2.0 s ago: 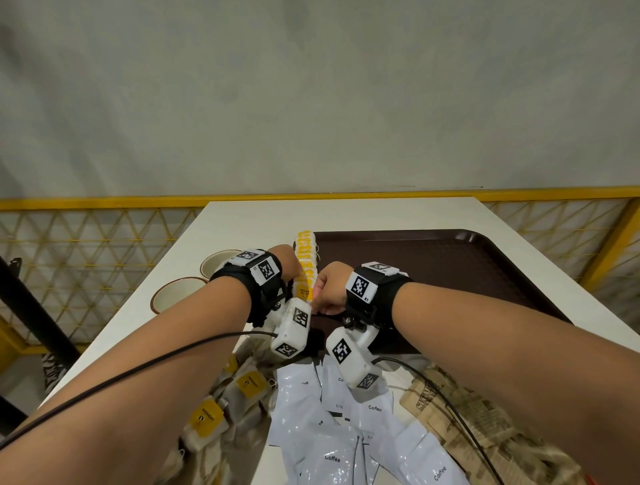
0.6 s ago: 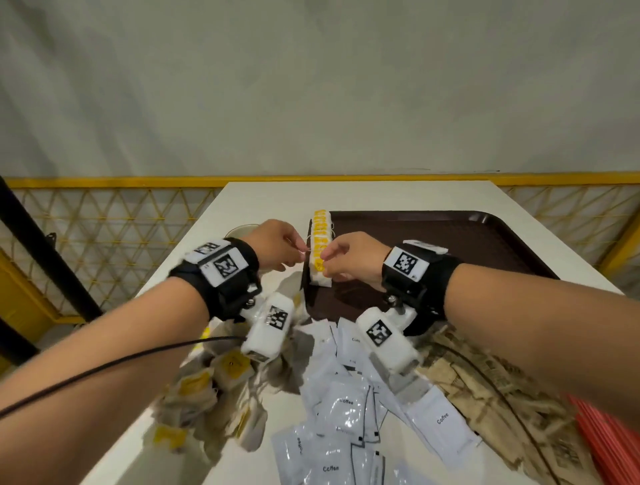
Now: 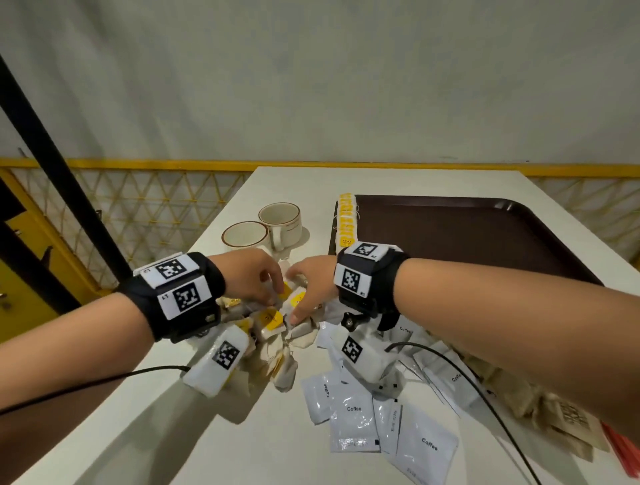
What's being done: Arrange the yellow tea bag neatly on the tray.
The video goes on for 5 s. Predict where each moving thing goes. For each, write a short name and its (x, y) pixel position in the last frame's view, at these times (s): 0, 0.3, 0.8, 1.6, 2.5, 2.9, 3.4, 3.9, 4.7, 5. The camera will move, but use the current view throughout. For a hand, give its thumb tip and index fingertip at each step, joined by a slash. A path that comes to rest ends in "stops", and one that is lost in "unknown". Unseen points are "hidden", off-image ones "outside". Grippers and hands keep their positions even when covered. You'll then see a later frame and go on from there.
tea bag with yellow tag: hidden (253, 288) (348, 210) (399, 271) (395, 280) (390, 277) (379, 272) (373, 267) (370, 272) (388, 297)
tea bag with yellow tag: hidden hidden hidden hidden hidden hidden hidden hidden (411, 295) (416, 275)
tea bag with yellow tag: hidden hidden (357, 276) (407, 339) (419, 344) stops
tea bag with yellow tag: hidden hidden (385, 243) (440, 325) (467, 356) stops
left hand: (275, 302)/(284, 292) (273, 275)/(274, 272) (342, 220)/(342, 212) (395, 281)/(392, 269) (391, 277)/(393, 267) (388, 268)/(388, 265) (373, 260)/(368, 245) (367, 264)/(360, 246) (360, 273)/(368, 269) (389, 270)/(406, 280)
right hand: (288, 317)/(287, 274) (292, 310)/(288, 290) (358, 253)/(348, 240) (420, 294)/(408, 286) (406, 301)/(408, 292) (393, 302)/(387, 287) (399, 306)/(388, 293) (404, 288)/(398, 285) (408, 289)/(399, 291) (428, 268)/(438, 263)

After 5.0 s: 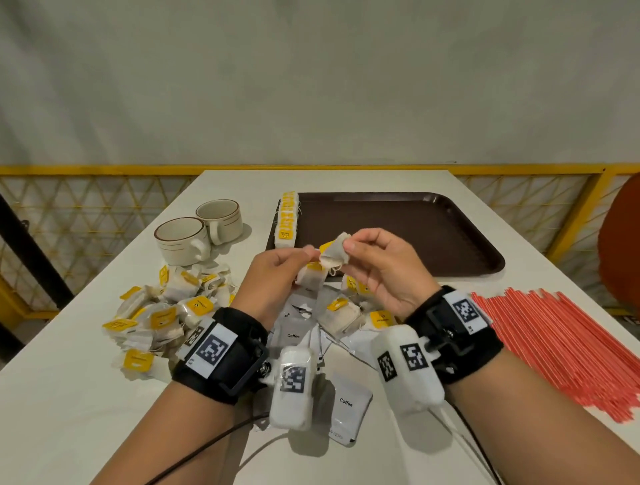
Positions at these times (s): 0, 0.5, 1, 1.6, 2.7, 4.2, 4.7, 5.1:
tea bag with yellow tag: (311, 274) (322, 250) (326, 252) (313, 252) (329, 274) (306, 260) (306, 260) (312, 263)
tea bag with yellow tag: (334, 251) (336, 263) (334, 279) (341, 272) (339, 278) hidden hidden hidden
tea bag with yellow tag: (340, 315) (340, 315) (340, 315) (340, 315) (340, 315) (329, 313) (341, 285) (354, 287)
left hand: (311, 250)/(326, 257) (322, 262)/(329, 253) (320, 265)/(330, 249) (306, 257)/(311, 246) (327, 265)/(329, 259) (302, 257)/(304, 249) (302, 257)/(303, 249) (308, 262)/(311, 255)
right hand: (345, 244)/(352, 239) (347, 242)/(336, 252) (336, 266)/(333, 257) (350, 260)/(341, 256) (340, 278)/(341, 242) (333, 307)/(330, 306) (347, 260)/(342, 272) (352, 278)/(353, 256)

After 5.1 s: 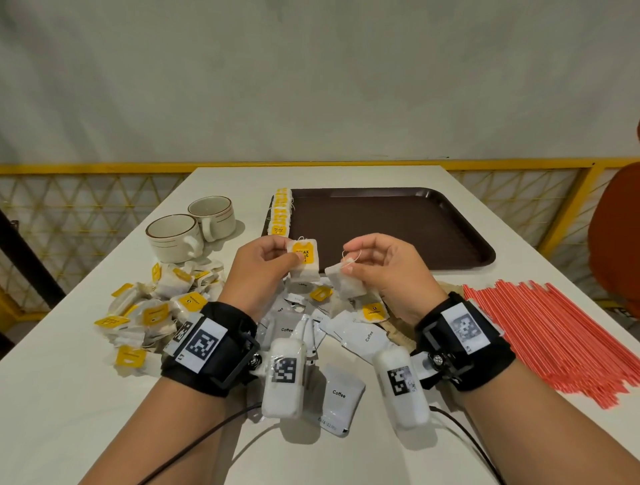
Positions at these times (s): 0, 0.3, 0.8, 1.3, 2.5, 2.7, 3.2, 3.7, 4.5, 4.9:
tea bag with yellow tag: (304, 257) (308, 262) (304, 264) (296, 262) (295, 249) (301, 261) (290, 251) (269, 239) (281, 239) (276, 232)
tea bag with yellow tag: (345, 280) (344, 280) (345, 280) (327, 285) (310, 276) (307, 261) hidden hidden hidden hidden
tea bag with yellow tag: (323, 296) (323, 296) (323, 296) (323, 296) (323, 296) (323, 296) (323, 296) (322, 294) (303, 225) (280, 245)
left hand: (300, 256)/(302, 250) (305, 260)/(305, 251) (302, 261)/(302, 254) (293, 259)/(293, 254) (297, 250)/(299, 243) (305, 252)/(304, 243) (290, 251)/(285, 241) (264, 233)/(266, 223) (276, 234)/(277, 229) (271, 230)/(274, 226)
right hand: (344, 271)/(344, 250) (346, 263)/(348, 259) (362, 251)/(356, 247) (331, 278)/(314, 272) (314, 266)/(303, 252) (308, 253)/(300, 229) (315, 276)/(309, 259) (322, 299)/(318, 283) (305, 216)/(305, 214) (284, 243)/(281, 233)

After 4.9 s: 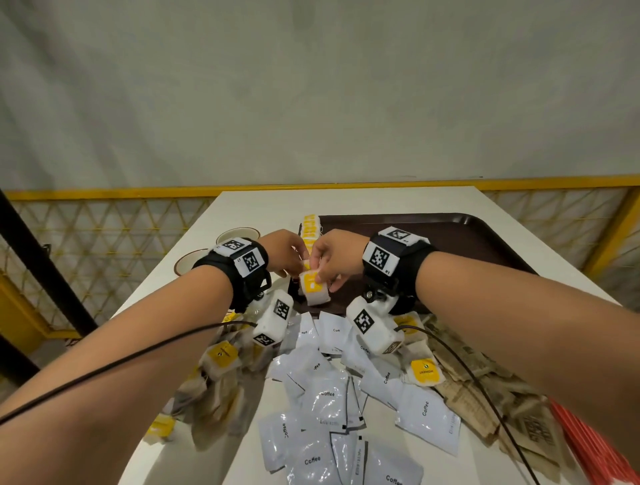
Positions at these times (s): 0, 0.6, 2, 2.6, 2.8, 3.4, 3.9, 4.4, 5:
left hand: (302, 266)/(306, 261) (302, 269)/(302, 267) (303, 269)/(293, 277) (301, 276)/(298, 275) (301, 277)/(298, 274) (298, 280)/(293, 279) (289, 280)/(290, 280) (300, 275)/(298, 277) (297, 270)/(296, 271)
right hand: (318, 283)/(315, 272) (319, 290)/(323, 285) (320, 296)/(326, 286) (328, 289)/(319, 280) (325, 285)/(320, 277) (324, 295)/(323, 289) (326, 297)/(302, 305) (318, 294)/(300, 301) (331, 275)/(321, 277)

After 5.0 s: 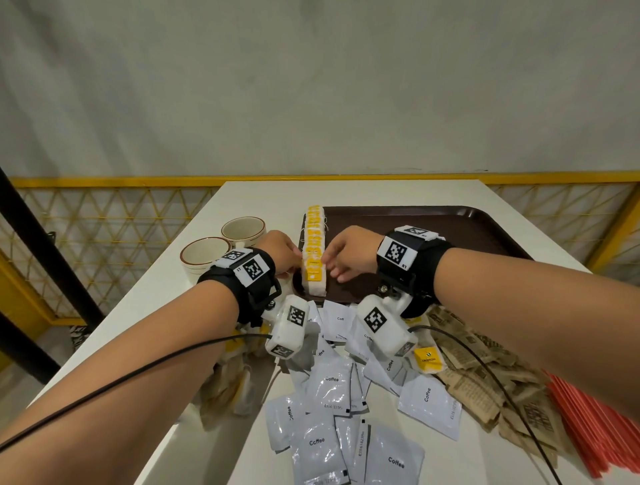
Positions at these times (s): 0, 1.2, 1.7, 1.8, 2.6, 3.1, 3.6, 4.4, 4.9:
tea bag with yellow tag: hidden (419, 303) (420, 314) (410, 301) (376, 300) (331, 228) (334, 203) (334, 205) (331, 207)
tea bag with yellow tag: (427, 357) (427, 357) (427, 357) (427, 357) (422, 352) (396, 263) (354, 205) (336, 212) (335, 213)
left hand: (302, 259)/(301, 260) (390, 314)/(392, 305) (407, 286)/(408, 283) (401, 289)/(404, 285) (373, 299)/(367, 294) (325, 230)/(327, 221) (330, 200)/(330, 195) (326, 202)/(330, 199) (323, 201)/(326, 198)
right hand: (336, 265)/(325, 267) (422, 304)/(414, 294) (429, 314)/(421, 298) (418, 302)/(419, 289) (410, 336)/(413, 328) (405, 261)/(410, 240) (353, 196)/(354, 196) (341, 210)/(342, 200) (336, 216)/(340, 208)

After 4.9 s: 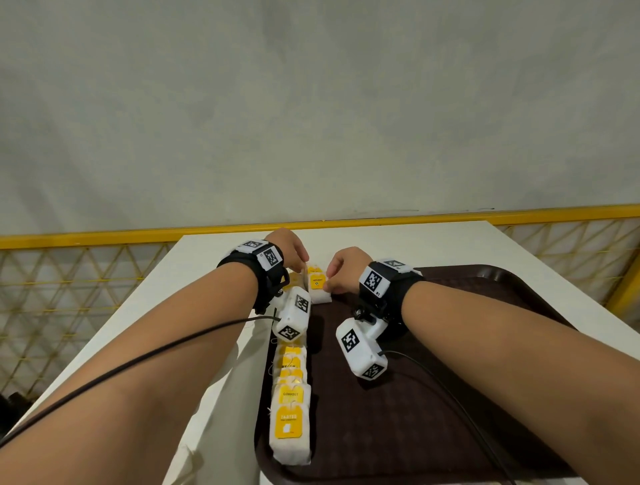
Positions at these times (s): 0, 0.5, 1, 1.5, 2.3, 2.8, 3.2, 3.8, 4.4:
tea bag with yellow tag: hidden hidden hidden hidden hidden hidden hidden (329, 453) outside
left hand: (303, 268)/(306, 262) (299, 263)/(299, 260) (295, 261)/(297, 264) (284, 266)/(287, 264) (260, 329)/(285, 319) outside outside (324, 473)/(311, 462) outside
right hand: (321, 291)/(325, 280) (323, 294)/(330, 285) (320, 289)/(328, 284) (330, 290)/(332, 281) (277, 356)/(263, 335) outside outside outside outside

